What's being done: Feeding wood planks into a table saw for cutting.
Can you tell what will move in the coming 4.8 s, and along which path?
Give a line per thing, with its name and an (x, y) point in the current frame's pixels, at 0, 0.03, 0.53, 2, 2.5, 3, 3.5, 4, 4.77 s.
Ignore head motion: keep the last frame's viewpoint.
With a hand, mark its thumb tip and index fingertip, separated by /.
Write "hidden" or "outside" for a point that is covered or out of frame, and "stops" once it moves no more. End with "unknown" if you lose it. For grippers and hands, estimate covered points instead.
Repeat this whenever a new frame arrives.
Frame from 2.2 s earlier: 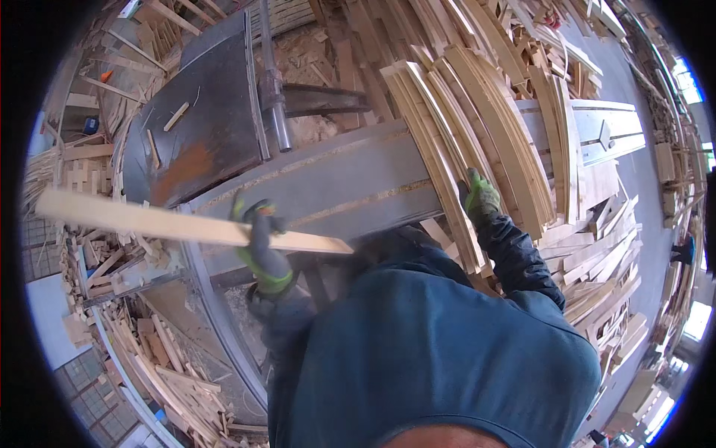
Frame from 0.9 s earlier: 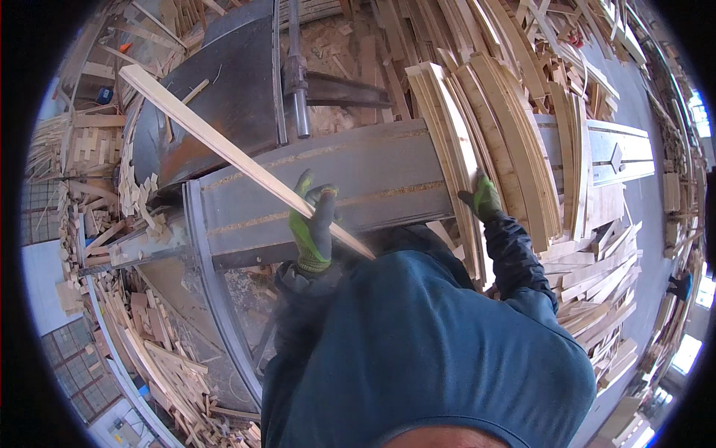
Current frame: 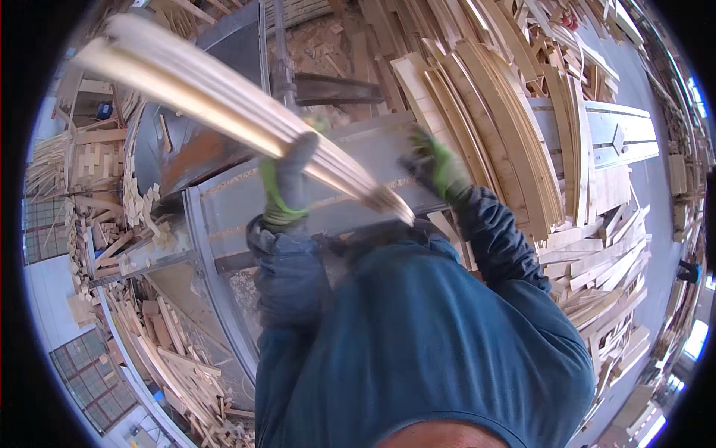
bundle of pale wood slats: (252, 121) (239, 116) (209, 119) (241, 91) (256, 66) (242, 117) (247, 120) (242, 114) (232, 198)
left hand: (319, 142)/(313, 122) (309, 136)/(300, 116) (300, 144)/(278, 126) (319, 166)/(306, 141) (328, 167)/(308, 133) (309, 171)/(299, 143) (314, 175)/(299, 143) (308, 174)/(299, 143) (247, 260)/(231, 254)
right hand: (400, 181)/(407, 140) (419, 170)/(432, 138) (448, 180)/(466, 166) (306, 175)/(276, 144) (198, 153)/(191, 108) (175, 157)/(177, 119) (177, 170)/(175, 128) (179, 157)/(170, 139) (233, 234)/(240, 225)

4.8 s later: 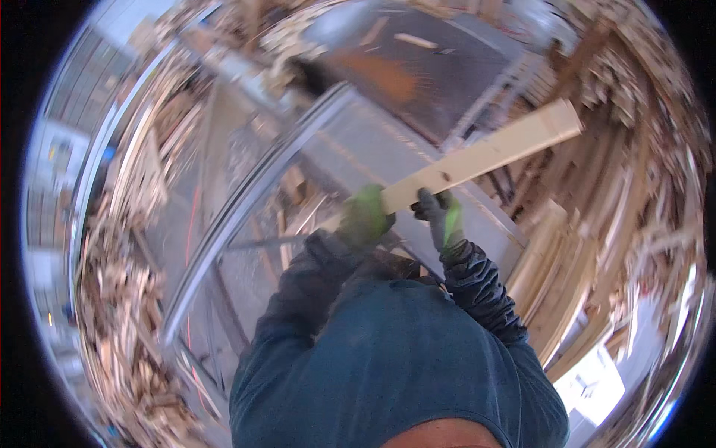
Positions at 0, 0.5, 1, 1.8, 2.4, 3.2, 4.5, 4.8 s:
bundle of pale wood slats: (447, 171) (330, 153) (302, 131) (337, 121) (338, 123) (337, 128) stops
grey sliding saw table with fence: (408, 179) (408, 179) (408, 179) (408, 179) (408, 179) (396, 198) (391, 200) (390, 200)
left hand: (396, 212)/(386, 191) (257, 216)/(247, 220) (252, 197)/(256, 199) (267, 186)/(270, 187) (265, 185)/(266, 189) (263, 191)/(265, 194) stops
right hand: (425, 193)/(425, 189) (344, 137)/(341, 148) (301, 117)/(301, 124) (354, 98)/(358, 110) (355, 98)/(357, 107) (355, 104)/(358, 110) stops

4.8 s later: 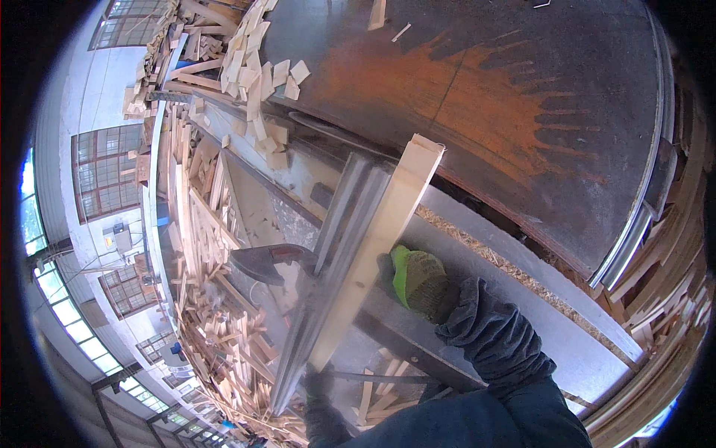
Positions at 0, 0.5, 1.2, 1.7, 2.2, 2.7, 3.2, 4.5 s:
bundle of pale wood slats: (375, 249) (375, 249) (367, 250) (350, 270) (355, 312) outside hidden hidden
grey sliding saw table with fence: (483, 286) (483, 287) (482, 284) (476, 276) (484, 270) (568, 369) stops
left hand: (311, 362)/(319, 353) (311, 361)/(317, 353) (304, 360)/(313, 351) (302, 365)/(308, 356) (325, 395)/(328, 384) outside outside outside
right hand: (387, 261)/(398, 265) (386, 261)/(397, 265) (376, 262)/(389, 265) (372, 270)/(385, 275) (372, 303)/(390, 317) outside unknown

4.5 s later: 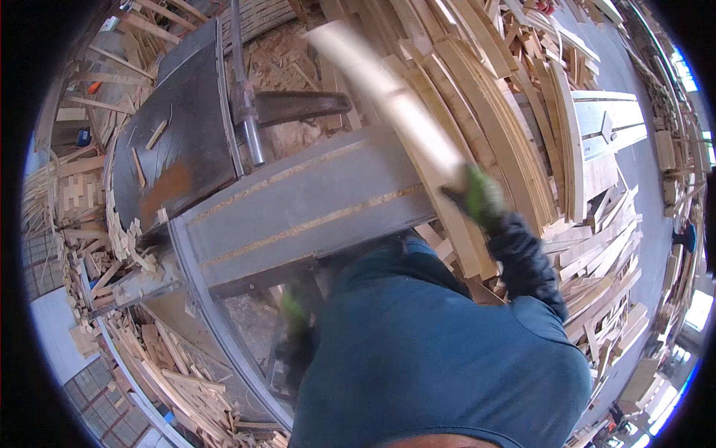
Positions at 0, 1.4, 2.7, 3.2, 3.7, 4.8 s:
bundle of pale wood slats: (408, 118) (303, 173) (182, 202) (202, 144) (207, 129) (258, 105)
left hand: (313, 284)/(298, 272) (309, 189)/(317, 173) (263, 198)/(237, 174) (293, 191)/(265, 164) (290, 192)/(285, 173) (312, 181)/(304, 150)
right hand: (448, 189)/(466, 171) (387, 225)/(386, 197) (479, 174)/(491, 166) (475, 176)/(488, 167) (518, 114)/(522, 108) (324, 205)/(310, 189)

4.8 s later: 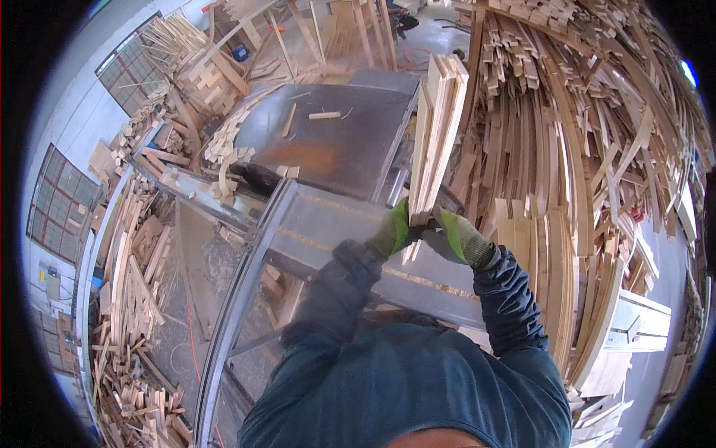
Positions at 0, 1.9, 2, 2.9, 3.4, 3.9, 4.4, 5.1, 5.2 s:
bundle of pale wood slats: (434, 157) (330, 234) (308, 240) (264, 219) (276, 212) (284, 211) stops
grey sliding saw table with fence: (380, 252) (380, 252) (380, 252) (380, 252) (380, 252) (336, 213) stops
left hand: (430, 215)/(432, 199) (309, 265)/(291, 258) (269, 283)/(253, 277) (234, 288)/(240, 286) (238, 288)/(245, 286) (243, 289)/(250, 287) (245, 295)/(252, 294) (244, 289)/(251, 286) (245, 285)/(252, 284)
right hand: (431, 228)/(428, 217) (331, 234)/(332, 238) (320, 229)/(321, 236) (261, 210)/(267, 218) (288, 178)/(293, 189) (296, 177)/(297, 185) stops

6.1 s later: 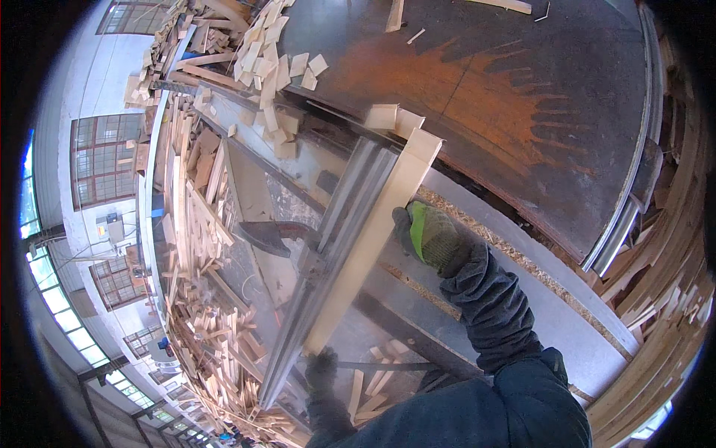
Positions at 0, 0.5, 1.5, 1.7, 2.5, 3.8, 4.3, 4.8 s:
bundle of pale wood slats: (369, 237) (372, 235) (370, 234) (374, 231) (357, 231) (362, 267) (391, 335) (486, 430)
grey sliding saw table with fence: (479, 271) (479, 272) (477, 272) (479, 272) (469, 269) (480, 291) (501, 278) (501, 278)
left hand: (315, 353)/(321, 345) (315, 351)/(321, 344) (312, 351)/(320, 343) (311, 350)/(319, 343) (301, 347)/(314, 340) (311, 368)/(322, 362) (348, 424)/(352, 412) outside/(410, 440)
right hand: (400, 212)/(410, 223) (408, 210)/(411, 219) (421, 197)/(417, 195) (407, 209)/(409, 209) (397, 205)/(407, 209) (400, 243)/(410, 257) (444, 275)/(429, 282) (625, 351)/(603, 339)

